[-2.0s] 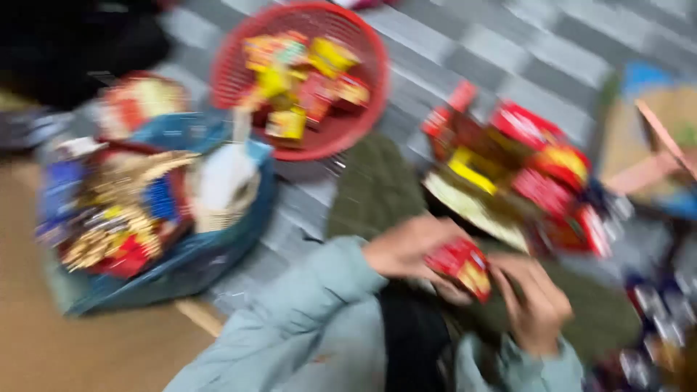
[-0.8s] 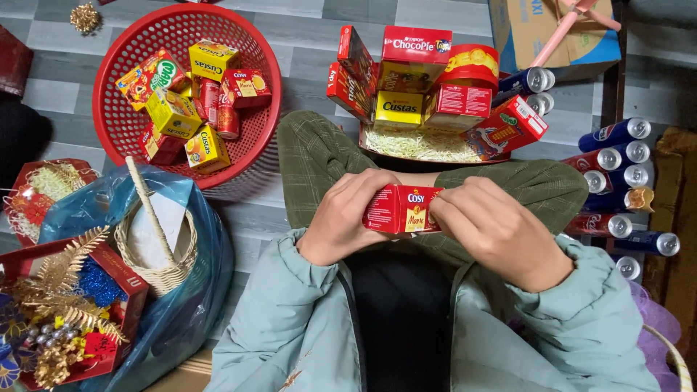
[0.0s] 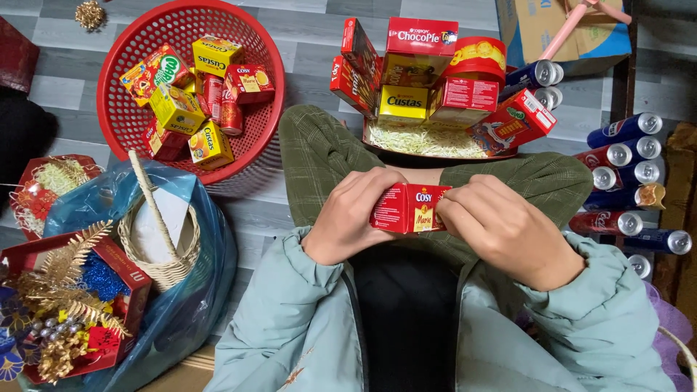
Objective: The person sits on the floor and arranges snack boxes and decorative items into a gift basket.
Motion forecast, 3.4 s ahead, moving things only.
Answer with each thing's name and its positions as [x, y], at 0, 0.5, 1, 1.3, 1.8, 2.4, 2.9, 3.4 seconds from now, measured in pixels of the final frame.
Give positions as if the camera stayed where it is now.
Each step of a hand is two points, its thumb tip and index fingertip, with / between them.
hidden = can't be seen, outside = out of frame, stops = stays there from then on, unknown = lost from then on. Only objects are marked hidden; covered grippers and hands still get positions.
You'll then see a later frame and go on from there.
red Cosy Marie biscuit box: [411, 209] [410, 209] [408, 212] [416, 214] [426, 216] [419, 207] stops
left hand: [406, 225]/[402, 179] [407, 228]/[399, 179] [409, 229]/[403, 184] [417, 225]/[412, 186] [424, 233]/[417, 187] [423, 227]/[414, 178] stops
right hand: [446, 214]/[443, 203] [452, 216]/[448, 200] [442, 217]/[441, 205] [449, 209]/[458, 212] [456, 201]/[466, 205] [458, 201]/[456, 201] [453, 204]/[455, 202] [465, 199]/[458, 197]

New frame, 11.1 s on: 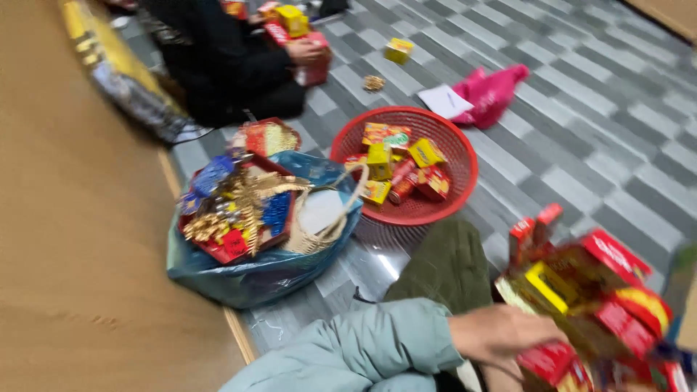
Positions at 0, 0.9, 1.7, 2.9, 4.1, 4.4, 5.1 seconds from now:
red Cosy Marie biscuit box: [553, 365] outside outside outside outside outside outside
left hand: [526, 377]/[562, 339] [581, 384]/[613, 374] outside outside outside outside [524, 311]/[508, 314]

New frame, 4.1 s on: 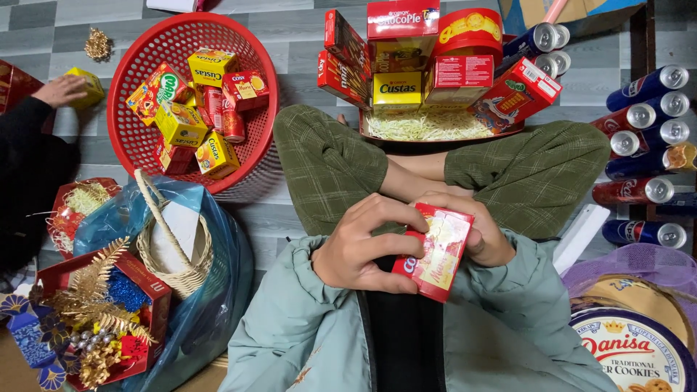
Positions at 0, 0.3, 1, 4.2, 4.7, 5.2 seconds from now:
red Cosy Marie biscuit box: [436, 250] [434, 251] [441, 221] [429, 175] [437, 177] [452, 197]
left hand: [418, 290]/[428, 252] [417, 290]/[430, 251] [354, 187]/[341, 208] [421, 198]/[408, 168] [435, 198]/[426, 167] [434, 227]/[427, 190]
right hand: [481, 245]/[414, 208] [482, 246]/[414, 209] [479, 217]/[440, 188] unknown

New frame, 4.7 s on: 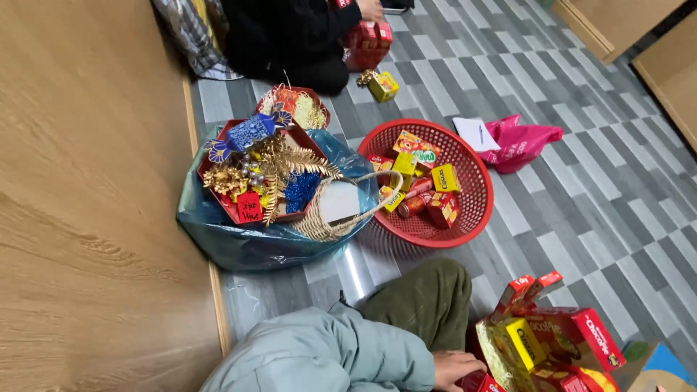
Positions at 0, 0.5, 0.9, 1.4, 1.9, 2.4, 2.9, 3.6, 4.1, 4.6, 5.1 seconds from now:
red Cosy Marie biscuit box: [480, 383] outside outside outside outside outside outside outside outside outside outside
left hand: [461, 390]/[482, 369] outside/[472, 380] outside/[554, 370] outside outside outside outside outside outside outside outside

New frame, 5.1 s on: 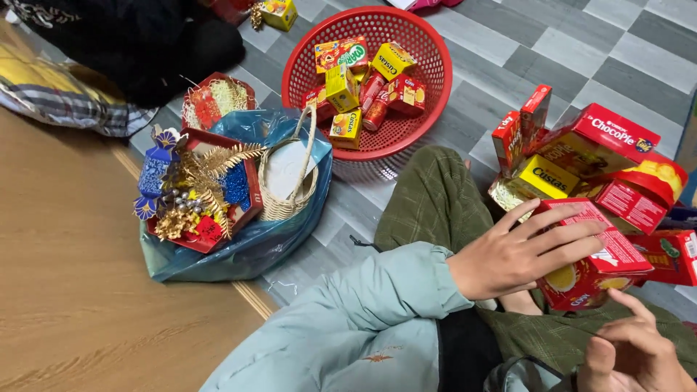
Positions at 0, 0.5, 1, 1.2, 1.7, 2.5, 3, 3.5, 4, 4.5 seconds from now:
red Cosy Marie biscuit box: [586, 254] [585, 255] [590, 257] [589, 258] [590, 257] [596, 270] [600, 273] [448, 134] [401, 137] [584, 319]
left hand: [566, 265]/[601, 238] [565, 265]/[600, 239] [566, 266]/[604, 240] [564, 268]/[605, 240] [537, 275]/[607, 239] [552, 283]/[623, 248] [556, 288]/[633, 253] [454, 171]/[423, 102] [433, 167]/[384, 107] [550, 341]/[603, 272]
right hand: [600, 335]/[612, 335] [602, 335]/[613, 330] [609, 339]/[614, 334] [605, 345]/[608, 337] [604, 340]/[606, 333] [593, 331]/[599, 337] [601, 336]/[602, 339] [616, 346]/[613, 347] [603, 332]/[608, 336] [550, 360]/[647, 289]

